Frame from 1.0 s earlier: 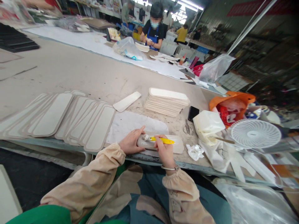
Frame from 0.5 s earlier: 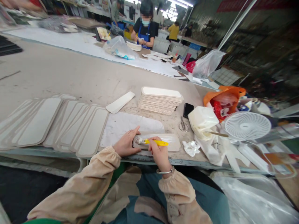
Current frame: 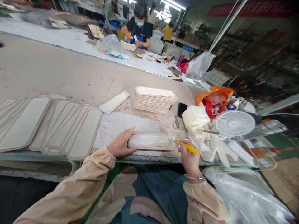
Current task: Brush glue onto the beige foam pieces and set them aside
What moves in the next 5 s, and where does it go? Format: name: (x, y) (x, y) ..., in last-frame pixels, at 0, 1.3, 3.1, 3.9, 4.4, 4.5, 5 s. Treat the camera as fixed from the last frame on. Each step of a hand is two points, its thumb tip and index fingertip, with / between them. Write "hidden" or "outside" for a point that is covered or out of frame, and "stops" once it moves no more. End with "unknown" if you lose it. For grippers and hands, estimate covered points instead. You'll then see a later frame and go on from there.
yellow glue brush: (185, 146) (189, 148) (189, 148) (184, 138) (175, 135) stops
cream foam strip: hidden hidden (139, 147) (156, 141) (151, 140) stops
beige rounded backing piece: (151, 141) (153, 142) (156, 146) (156, 146) (152, 143) stops
left hand: (135, 149)/(137, 127) (135, 153)/(136, 129) (120, 152)/(121, 150) (137, 137)/(135, 135) (135, 137)/(133, 133) (134, 138)/(131, 131) (135, 139)/(132, 135)
right hand: (181, 142)/(180, 142) (185, 142)/(183, 142) (188, 152)/(184, 147) (176, 137)/(179, 135) (170, 136)/(171, 133) (171, 136)/(173, 133) (170, 139)/(172, 136)

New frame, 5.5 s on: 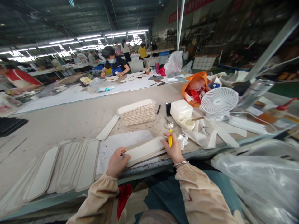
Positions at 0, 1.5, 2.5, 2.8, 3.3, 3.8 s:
yellow glue brush: (171, 136) (181, 139) (179, 140) (178, 141) (181, 140) (171, 129)
cream foam strip: (145, 150) (162, 167) (164, 170) (163, 171) (157, 169) (140, 143)
beige rounded backing piece: (145, 152) (162, 169) (164, 171) (163, 172) (157, 170) (140, 145)
left hand: (128, 155)/(126, 151) (154, 170)/(163, 177) (163, 201)/(166, 192) (162, 200)/(165, 193) (150, 190)/(152, 187) (121, 151)/(125, 151)
right hand: (163, 140)/(166, 135) (171, 141)/(178, 138) (169, 143)/(177, 139) (168, 143)/(176, 139) (172, 139)/(178, 139) (162, 129)/(170, 129)

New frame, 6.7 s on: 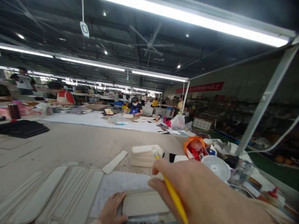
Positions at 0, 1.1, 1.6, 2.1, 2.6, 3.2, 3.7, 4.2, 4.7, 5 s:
yellow glue brush: (171, 190) hidden hidden hidden (144, 194) (156, 193) (167, 194) (208, 187) (199, 181) (197, 184)
beige rounded backing piece: hidden hidden hidden (146, 200) (147, 197) (147, 197) (150, 196) (152, 195) stops

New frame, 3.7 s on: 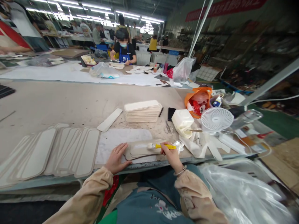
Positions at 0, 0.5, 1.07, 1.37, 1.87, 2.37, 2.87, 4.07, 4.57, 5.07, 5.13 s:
yellow glue brush: (163, 146) (206, 138) (195, 132) (193, 135) (190, 141) (144, 148) (169, 145) (161, 149) (179, 147) (162, 145) (163, 145)
left hand: (129, 161)/(127, 145) (135, 157)/(135, 144) (134, 158)/(134, 144) (134, 158)/(134, 144) (134, 160)/(132, 142) (134, 160)/(132, 141) (134, 159)/(132, 141) (135, 159)/(133, 142) (135, 159)/(133, 142) (132, 158)/(133, 142) (132, 158)/(133, 142)
right hand: (161, 144)/(161, 146) (203, 134)/(200, 136) (193, 130)/(192, 131) unknown

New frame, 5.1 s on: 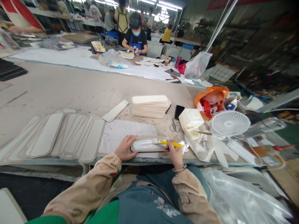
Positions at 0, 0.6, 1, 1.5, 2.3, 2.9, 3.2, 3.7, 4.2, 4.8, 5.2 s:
yellow glue brush: (169, 143) (186, 144) (174, 144) (149, 143) (179, 143) (189, 143) (184, 143) (185, 146) (194, 149) (194, 156) (194, 157)
right hand: (168, 140)/(167, 143) (185, 140)/(184, 143) (174, 141)/(172, 142) (148, 140)/(147, 142) (177, 140)/(176, 142) (188, 139)/(186, 142) (183, 139)/(181, 143) (184, 142)/(182, 146) (195, 147)/(193, 147) (197, 154)/(193, 154) (197, 155)/(193, 155)

